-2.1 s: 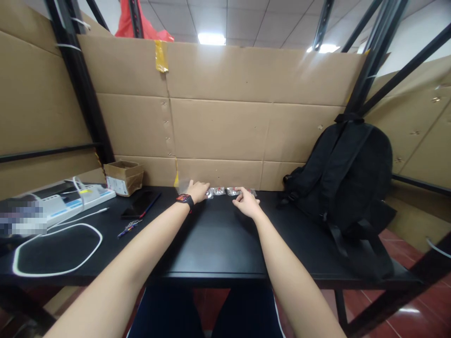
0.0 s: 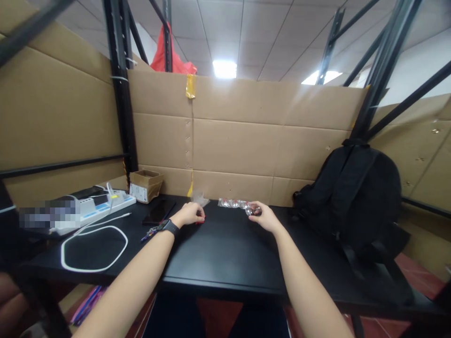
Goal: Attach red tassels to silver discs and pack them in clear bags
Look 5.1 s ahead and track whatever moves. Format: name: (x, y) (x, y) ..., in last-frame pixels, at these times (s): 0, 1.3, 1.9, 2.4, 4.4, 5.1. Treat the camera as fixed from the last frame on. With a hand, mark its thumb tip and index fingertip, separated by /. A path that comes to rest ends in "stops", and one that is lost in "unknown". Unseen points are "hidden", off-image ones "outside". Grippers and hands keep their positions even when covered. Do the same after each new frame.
silver disc: (252, 211) (247, 213) (240, 213) (240, 205) (234, 213) hidden
red tassel: hidden hidden (215, 209) (233, 204) hidden (235, 215)
left hand: (202, 219)/(203, 219) (206, 213)/(205, 217) (217, 210)/(217, 209) (234, 206)/(234, 206) (235, 219)/(235, 213) (234, 217)/(235, 217)
right hand: (250, 217)/(249, 205) (245, 221)/(244, 211) (236, 220)/(238, 208) (236, 214)/(240, 200) (238, 216)/(237, 217) (238, 214)/(238, 214)

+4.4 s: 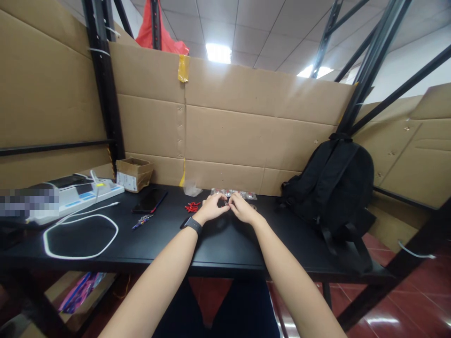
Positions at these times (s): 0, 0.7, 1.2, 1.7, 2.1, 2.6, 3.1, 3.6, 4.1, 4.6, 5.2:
silver disc: (227, 202) hidden hidden (232, 205) (233, 205) (241, 203) (242, 203) (249, 203) (249, 204) (248, 204) (246, 202)
red tassel: hidden (228, 204) (228, 202) (237, 199) (237, 199) (245, 198) hidden hidden hidden hidden hidden
small clear plastic bag: hidden hidden hidden hidden hidden hidden (220, 202) (236, 223) stops
stack of clear plastic bags: (192, 190) (192, 190) (192, 190) (192, 190) (192, 187) (208, 189) (205, 181) (190, 191) stops
left hand: (228, 207)/(228, 202) (227, 206)/(227, 206) (226, 204)/(226, 203) (205, 202)/(202, 200) (198, 192)/(197, 184) (207, 190)/(212, 182) (205, 188)/(205, 174) (236, 215)/(239, 203) (213, 199)/(214, 199) (195, 184)/(193, 186) (219, 221)/(237, 214)
right hand: (230, 205)/(229, 206) (231, 202)/(230, 203) (230, 203)/(229, 204) (238, 203)/(237, 204) (238, 202)/(238, 203) (245, 200)/(245, 201) (246, 200)/(245, 201) (252, 198)/(251, 199) stops

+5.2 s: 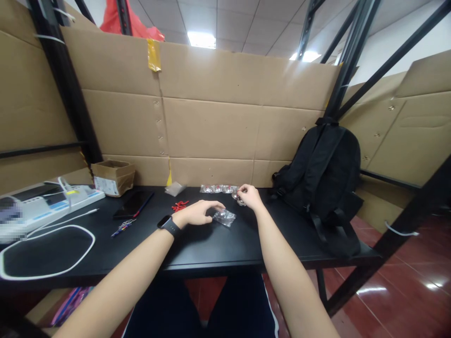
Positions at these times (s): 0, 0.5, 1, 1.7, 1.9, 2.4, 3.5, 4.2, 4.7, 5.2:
silver disc: (237, 196) (232, 199) (220, 211) stops
silver disc: hidden hidden hidden (242, 199) (243, 198) (240, 195) (219, 191) stops
red tassel: hidden hidden hidden (184, 203) (185, 202) (185, 203) (212, 193) stops
small clear plastic bag: (224, 217) (208, 201) (201, 201) stops
left hand: (207, 219)/(226, 210) (209, 197)/(207, 187) (191, 204)/(193, 203) (181, 205)/(185, 203) (180, 205)/(184, 203) (186, 202)/(185, 204) (211, 194)/(212, 193) (214, 193)/(215, 195) (213, 193)/(215, 194) (210, 194)/(213, 194)
right hand: (240, 194)/(239, 194) (236, 196)/(235, 197) (222, 208)/(222, 208) (241, 204)/(239, 197) (241, 204)/(240, 197) (239, 201)/(238, 192) (213, 199)/(216, 187) stops

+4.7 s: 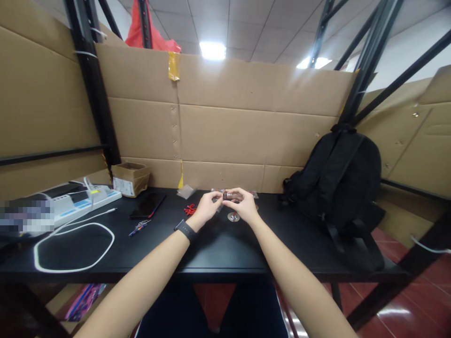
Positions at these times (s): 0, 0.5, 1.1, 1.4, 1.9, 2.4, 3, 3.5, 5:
silver disc: (233, 217) (233, 217) (233, 217) (233, 217) (233, 217) (233, 217) (233, 219) (235, 222) (229, 201)
silver disc: (230, 196) (230, 198) (227, 198) (225, 199) (228, 206) (241, 197) (243, 216) (243, 217) (239, 194)
red tassel: (223, 195) (223, 197) (225, 199) (225, 200) (226, 201) (244, 194) (244, 209) (244, 212) (244, 192)
left hand: (226, 198)/(227, 199) (223, 199)/(225, 198) (224, 200)/(225, 202) (222, 196)/(224, 191) (226, 204)/(226, 205) (231, 208)/(232, 207) (233, 217)/(233, 219) (236, 219)/(234, 219) (226, 200)/(227, 196)
right hand: (224, 203)/(228, 194) (224, 205)/(227, 195) (228, 200)/(226, 201) (228, 200)/(226, 201) (230, 198)/(228, 200) (244, 193)/(244, 194) (248, 210)/(243, 209) (243, 216)/(243, 214) (244, 191)/(243, 194)

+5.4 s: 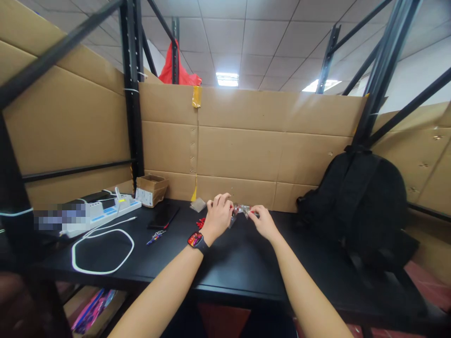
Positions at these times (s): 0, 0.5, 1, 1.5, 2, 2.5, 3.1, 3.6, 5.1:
silver disc: (245, 211) (238, 210) (243, 214) (246, 214) (254, 218) (245, 230) (240, 227) (235, 226) hidden
left hand: (231, 209)/(234, 209) (234, 210)/(234, 211) (233, 212)/(234, 212) (234, 212)/(235, 212) (238, 234)/(242, 232) (234, 231)/(236, 234) (235, 232)/(235, 227) (234, 233)/(235, 223) (234, 236)/(233, 225)
right hand: (248, 214)/(248, 216) (242, 209)/(241, 211) (237, 221)/(239, 207) (239, 218)/(239, 207) (252, 224)/(250, 216) (247, 237)/(245, 229) (240, 232)/(240, 230) (237, 229)/(239, 226) (237, 228)/(242, 218)

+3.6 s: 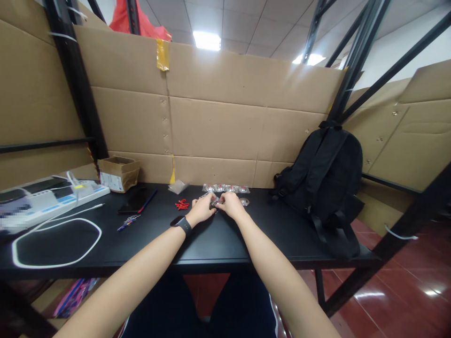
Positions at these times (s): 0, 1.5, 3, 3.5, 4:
left hand: (215, 210)/(216, 201) (215, 212)/(214, 203) (210, 199)/(210, 202) (210, 202)/(213, 196) (212, 208)/(213, 204)

